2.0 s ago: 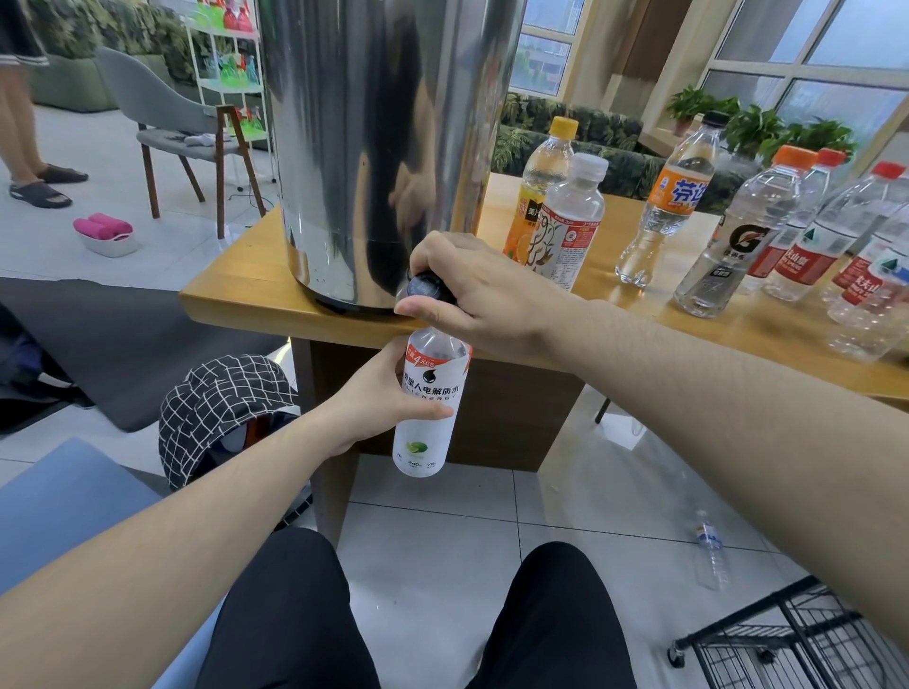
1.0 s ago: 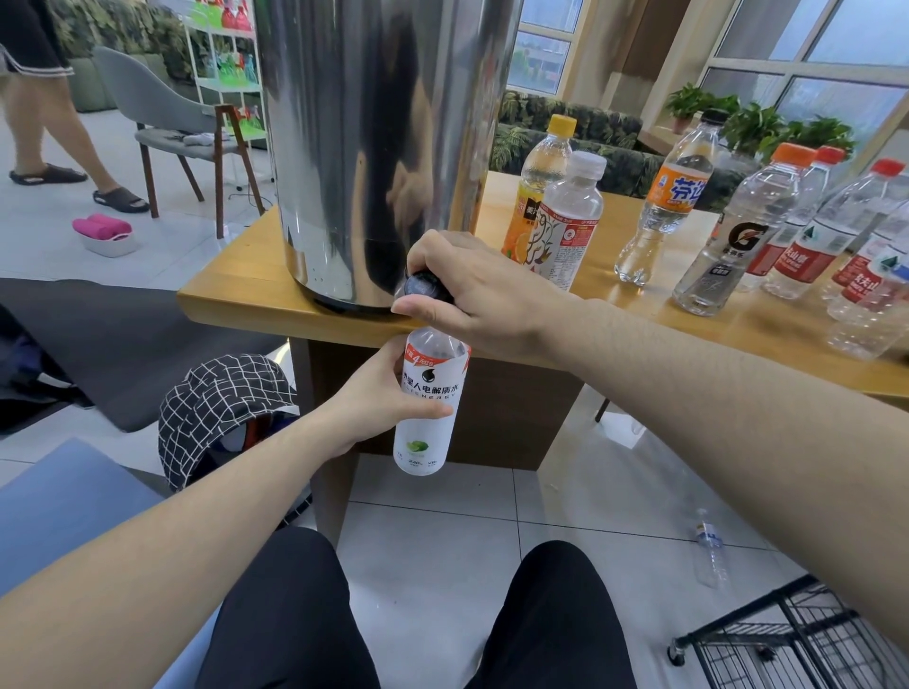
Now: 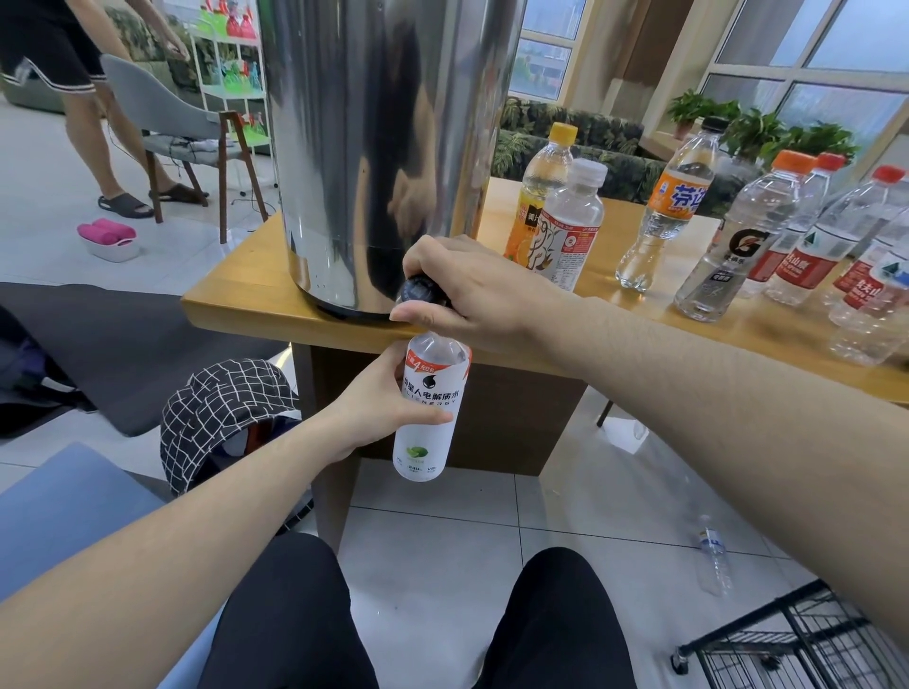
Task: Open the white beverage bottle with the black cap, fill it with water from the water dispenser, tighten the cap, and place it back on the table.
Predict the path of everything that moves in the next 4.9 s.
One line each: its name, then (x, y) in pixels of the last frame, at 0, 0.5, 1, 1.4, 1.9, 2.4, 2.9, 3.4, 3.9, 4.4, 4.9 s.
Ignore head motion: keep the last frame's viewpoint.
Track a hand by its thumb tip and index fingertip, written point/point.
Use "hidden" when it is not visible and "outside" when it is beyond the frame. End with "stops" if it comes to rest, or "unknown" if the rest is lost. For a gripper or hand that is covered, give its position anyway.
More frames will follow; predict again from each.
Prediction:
white beverage bottle: (428, 403) (429, 404) (428, 404) (428, 404) (428, 404) (426, 403) (432, 421) (480, 431) (529, 434) (560, 428) (595, 425)
black bottle cap: (419, 291) (415, 280) (411, 275) (411, 271) (415, 252) (463, 247) (504, 244) (516, 341) (578, 364) (617, 346) (655, 351)
black dispenser tap lever: (439, 298) (436, 289) (435, 282) (436, 279) (438, 260) (446, 227) (454, 234) stops
left hand: (456, 414)/(435, 350) (456, 413)/(437, 348) (454, 415)/(435, 349) (453, 414)/(434, 348) (454, 414)/(434, 350) (451, 414)/(431, 350) (453, 435)/(439, 373) (507, 443)/(488, 369) (551, 452)/(543, 378) (585, 442)/(575, 372) (616, 442)/(612, 371)
right hand: (391, 306)/(411, 282) (389, 296)/(406, 268) (388, 286)/(406, 264) (385, 283)/(407, 264) (389, 261)/(408, 249) (424, 172)/(427, 211) (499, 210)/(492, 250) (508, 326)/(505, 330) (546, 342)/(589, 356) (593, 348)/(598, 334) (646, 354)/(641, 328)

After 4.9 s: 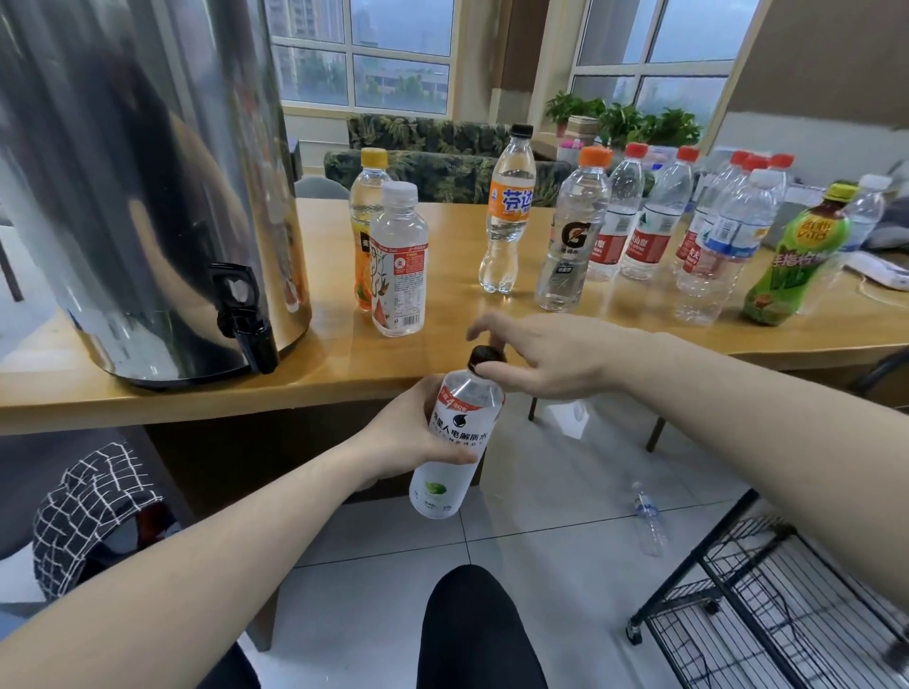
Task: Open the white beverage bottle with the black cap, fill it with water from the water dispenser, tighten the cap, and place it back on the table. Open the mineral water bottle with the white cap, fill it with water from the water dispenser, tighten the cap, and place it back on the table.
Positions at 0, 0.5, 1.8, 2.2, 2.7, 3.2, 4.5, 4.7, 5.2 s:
white beverage bottle: (456, 442) (483, 443) (526, 418) (537, 414) (540, 319) (522, 256) (527, 245) stops
black bottle cap: (487, 359) (530, 360) hidden hidden (543, 208) (540, 167) stops
clear mineral water bottle with blue label: (726, 250) (726, 250) (726, 250) (726, 250) (726, 250) (726, 250) (726, 250) (730, 245) (693, 258)
white bottle cap: (764, 178) (764, 178) (764, 178) (764, 178) (764, 178) (764, 178) (764, 178) (770, 174) (736, 170)
left hand: (476, 455)/(467, 383) (508, 458)/(501, 387) (548, 437)/(541, 362) (571, 433)/(545, 354) (571, 304)/(539, 274) (557, 255)/(518, 213) (742, 286)/(694, 254) (763, 275)/(705, 238) (736, 265)/(688, 244)
right hand: (474, 366)/(475, 338) (498, 356)/(549, 362) (549, 327)/(583, 338) (556, 303)/(600, 336) (599, 272)/(598, 341) (591, 284)/(596, 327) (722, 314)/(751, 301) (729, 311)/(755, 284) (729, 324)/(714, 294)

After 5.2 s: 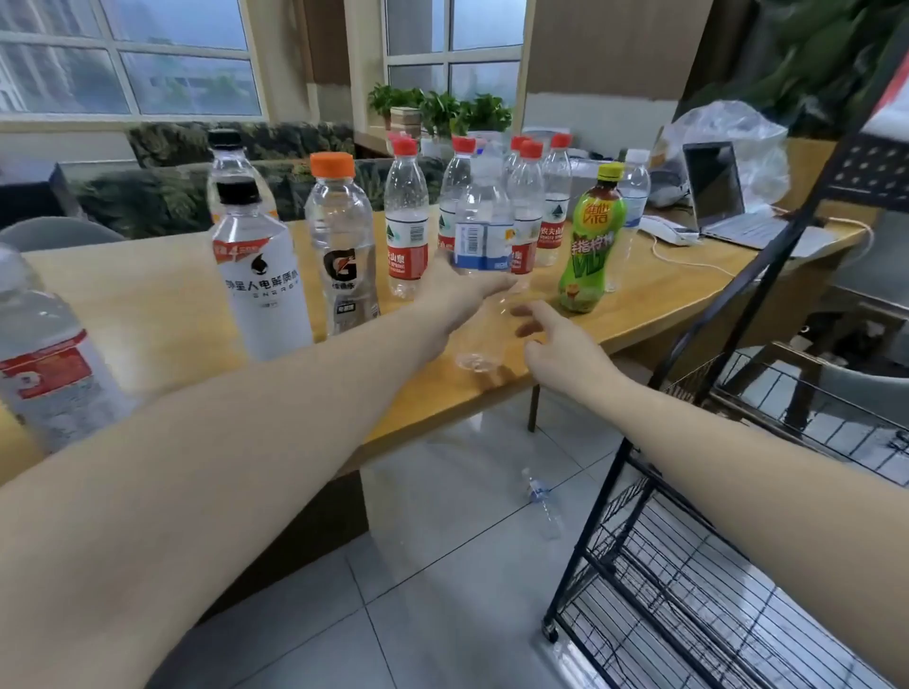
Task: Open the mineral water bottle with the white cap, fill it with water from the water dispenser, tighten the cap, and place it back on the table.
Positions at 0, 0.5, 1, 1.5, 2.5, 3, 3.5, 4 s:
clear mineral water bottle with blue label: (483, 267) (289, 518) outside outside outside outside outside outside
white bottle cap: (486, 166) (305, 429) outside outside outside outside hidden hidden
left hand: (517, 275)/(471, 254) (345, 528)/(328, 463) outside/(127, 590) outside outside outside outside outside
right hand: (529, 341)/(509, 307) (387, 345)/(391, 369) (187, 521)/(291, 544) outside/(149, 657) outside outside outside unknown

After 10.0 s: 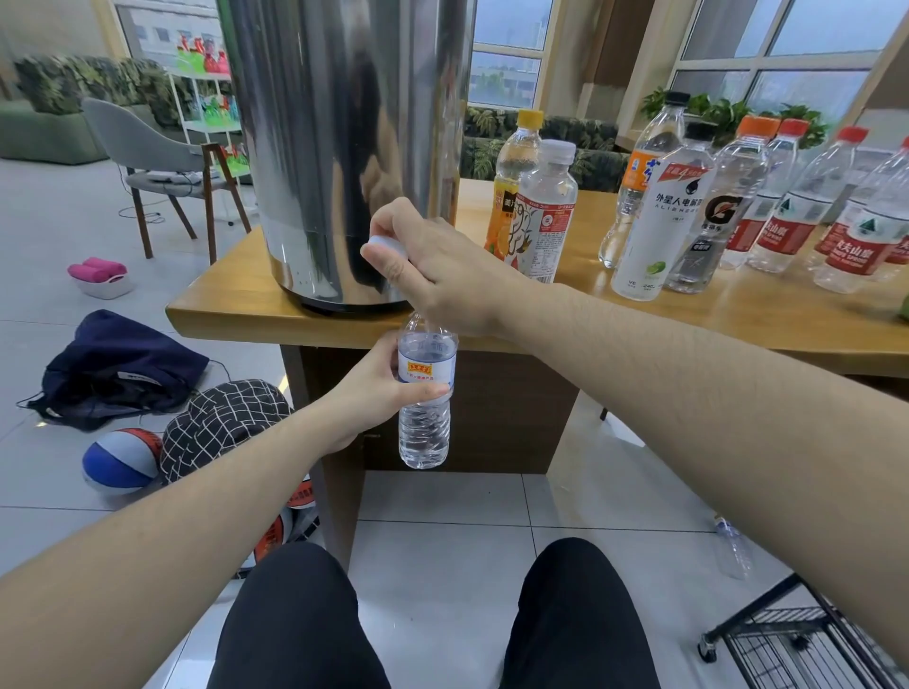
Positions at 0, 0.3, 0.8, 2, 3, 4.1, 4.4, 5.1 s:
white bottle cap: (385, 246) (385, 247) (384, 245) (386, 246) (383, 248) (382, 235) (383, 228) hidden
right hand: (367, 244)/(371, 241) (365, 244)/(373, 240) (364, 244)/(371, 239) (366, 246)/(373, 241) (361, 249)/(370, 237) (358, 237)/(366, 224) (361, 229)/(373, 221) (440, 152)/(411, 196)

